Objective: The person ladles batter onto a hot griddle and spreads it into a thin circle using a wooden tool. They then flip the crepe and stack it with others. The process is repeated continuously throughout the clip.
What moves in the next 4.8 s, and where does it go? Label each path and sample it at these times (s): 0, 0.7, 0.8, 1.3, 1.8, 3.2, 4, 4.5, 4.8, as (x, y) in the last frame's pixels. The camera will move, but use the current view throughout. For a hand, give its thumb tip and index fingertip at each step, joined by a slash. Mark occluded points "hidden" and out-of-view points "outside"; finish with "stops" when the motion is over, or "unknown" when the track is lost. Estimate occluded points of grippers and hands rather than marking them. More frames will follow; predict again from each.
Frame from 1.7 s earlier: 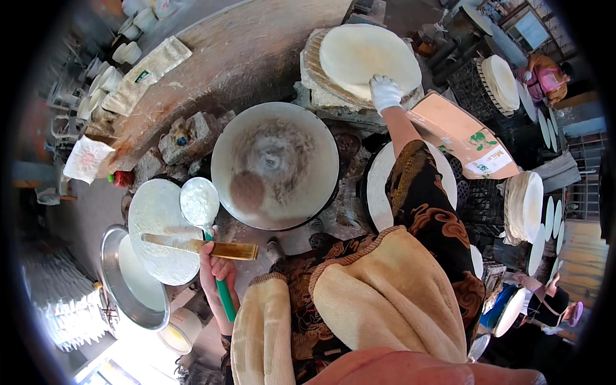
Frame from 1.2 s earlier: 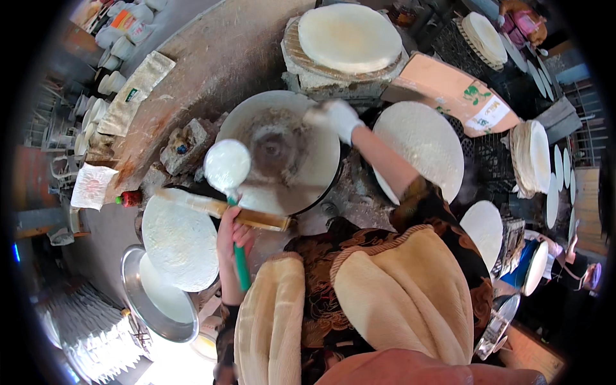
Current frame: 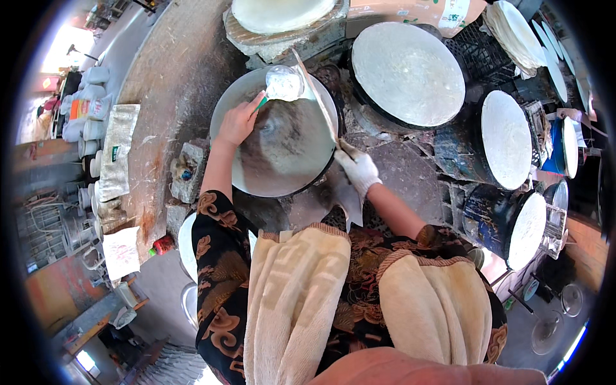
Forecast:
metal ladle with green handle: (269, 94) (222, 120) (219, 122) (214, 151) (226, 181) (273, 220) (206, 294) (208, 304) (212, 305)
long wooden spreader: (319, 103) (266, 128) (262, 128) (259, 136) (266, 140) (275, 146) (335, 129) (275, 162) (289, 136)
left hand: (254, 112)/(262, 93) (222, 140)/(216, 121) (220, 141)/(214, 123) (220, 168)/(209, 152) (237, 194)/(220, 184) (288, 233)/(265, 228) (208, 300)/(211, 292) (209, 309)/(208, 298) (214, 309)/(216, 298)
right hand: (338, 154)/(341, 146) (291, 166)/(294, 161) (289, 166)/(291, 163) (297, 160)/(302, 164) (313, 138)/(312, 137) (304, 98)/(313, 95) (396, 117)/(391, 105) (320, 191)/(326, 178) (325, 168)/(331, 158)

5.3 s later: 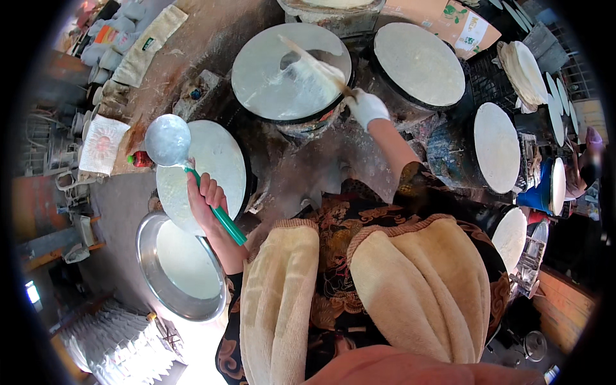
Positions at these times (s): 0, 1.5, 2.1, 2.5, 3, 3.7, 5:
metal ladle with green handle: (189, 168) (238, 132) (264, 139) (256, 114) (277, 87) (248, 103) (402, 183)
long wooden spreader: (318, 67) (341, 59) (305, 65) (310, 82) (314, 73) (286, 125) (396, 188)
left hand: (188, 176)/(195, 162) (236, 140)/(244, 127) (261, 139)/(269, 149) (259, 112)/(262, 118) (282, 85)/(283, 89) (248, 90)/(247, 112) (400, 188)/(392, 205)
right hand: (351, 98)/(356, 97) (346, 87)/(350, 78) (326, 93)/(322, 94) (339, 97)/(335, 95) (328, 92)/(328, 103) (324, 149)/(324, 140) (457, 165)/(453, 165)

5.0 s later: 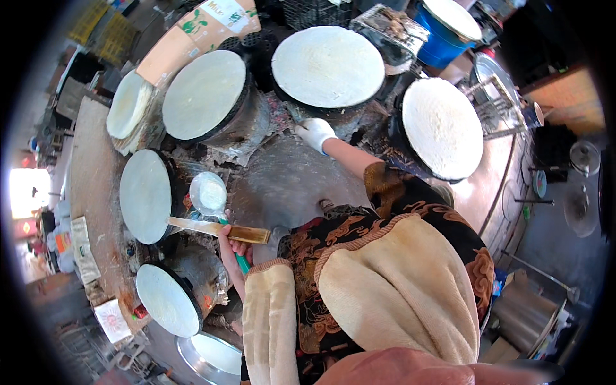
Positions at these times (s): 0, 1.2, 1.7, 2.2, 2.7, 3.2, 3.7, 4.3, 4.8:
metal ladle with green handle: (221, 219) (220, 184) (225, 193) (240, 179) (245, 176) (245, 175) (239, 174) (219, 189) (183, 211)
long wooden spreader: (218, 229) (214, 196) (220, 204) (233, 188) (237, 186) (238, 183) (231, 182) (216, 197) (181, 221)
thin round crepe: (443, 128) (443, 128) (443, 128) (443, 128) (445, 129) (446, 128) (467, 90) (331, 70) (182, 74)
left hand: (226, 224)/(227, 243) (218, 194)/(224, 183) (228, 202)/(231, 186) (242, 188)/(247, 175) (245, 184)/(244, 193) (246, 182)/(242, 195) (240, 181)/(237, 196) (226, 192)/(228, 206) (190, 214)/(194, 223)
right hand: (298, 128)/(300, 129) (367, 140)/(371, 141) (391, 110)/(392, 103) (389, 139)/(391, 134) (427, 171)/(445, 157) (434, 167)/(438, 157) (494, 105)/(496, 99) (323, 38)/(328, 33) (148, 42)/(151, 34)

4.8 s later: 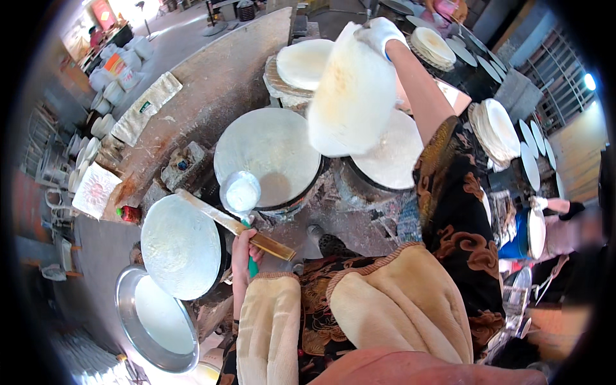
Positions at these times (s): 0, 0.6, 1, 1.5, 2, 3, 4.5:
metal ladle with green handle: (245, 219) (228, 198) (232, 188) (178, 227) (160, 324) (129, 323) (150, 268)
long wooden spreader: (236, 225) (222, 207) (226, 196) (173, 233) (136, 305) (132, 324) (330, 300)
thin round crepe: (351, 94) (317, 67) (327, 69) (271, 59) stops
left hand: (250, 229)/(247, 240) (233, 206)/(236, 201) (236, 197)/(242, 196) (187, 225)/(191, 230) (157, 322)/(161, 321) (129, 321)/(131, 323) (153, 278)/(160, 273)
right hand: (358, 35)/(363, 30) (351, 69)/(347, 72) (363, 69)/(363, 75) (228, 141)/(226, 145) (139, 302)/(140, 297) (141, 326)/(148, 328) (356, 347)/(366, 334)

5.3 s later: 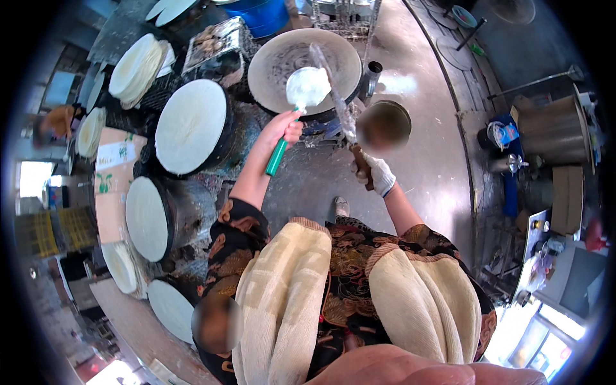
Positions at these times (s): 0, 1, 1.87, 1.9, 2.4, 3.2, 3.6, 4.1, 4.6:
metal ladle with green handle: (296, 114) (305, 41) (267, 55) (263, 56) (246, 83) (259, 122) (281, 132) (201, 112) (185, 128)
long wooden spreader: (343, 114) (318, 67) (302, 63) (297, 65) (303, 76) (296, 63) (294, 64) (286, 84) (305, 87)
left hand: (300, 112)/(301, 115) (294, 49)/(305, 36) (256, 72)/(260, 55) (256, 73)/(259, 55) (247, 100)/(240, 84) (261, 139)/(252, 125) (277, 148)/(273, 131) (208, 115)/(209, 115) (186, 132)/(194, 138)
right hand: (366, 149)/(352, 153) (308, 87)/(313, 87) (314, 91)/(316, 94) (307, 92)/(310, 94) (324, 89)/(326, 90) (328, 63)/(328, 64) (323, 57)/(324, 61) (327, 63)/(327, 68) (350, 62)/(351, 64)

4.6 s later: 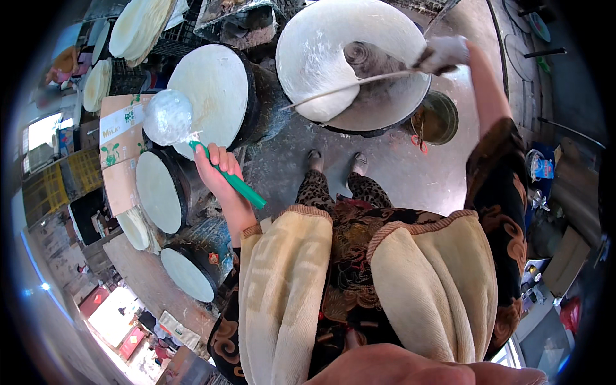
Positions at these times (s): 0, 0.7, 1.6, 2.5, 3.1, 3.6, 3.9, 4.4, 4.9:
metal ladle with green handle: (194, 143) (109, 168) (181, 136) (207, 118) (252, 119) (293, 111) (312, 63) (328, 66) (304, 70)
long wooden spreader: (356, 83) (329, 98) (361, 83) (392, 69) (426, 74) (383, 83) (392, 66) (356, 93) (375, 77)
left hand: (196, 148)/(208, 156) (108, 171)/(109, 159) (174, 144)/(190, 130) (199, 129)/(219, 108) (247, 122)/(244, 151) (291, 106)/(283, 125) (319, 63)/(313, 71) (337, 73)/(335, 76) (311, 70)/(305, 86)
right hand: (423, 70)/(421, 69) (344, 155)/(354, 152) (377, 133)/(385, 130) (418, 122)/(422, 118) (405, 114)/(410, 106) (382, 121)/(379, 114) (400, 101)/(399, 92) (355, 132)/(359, 120) (390, 127)/(389, 113)

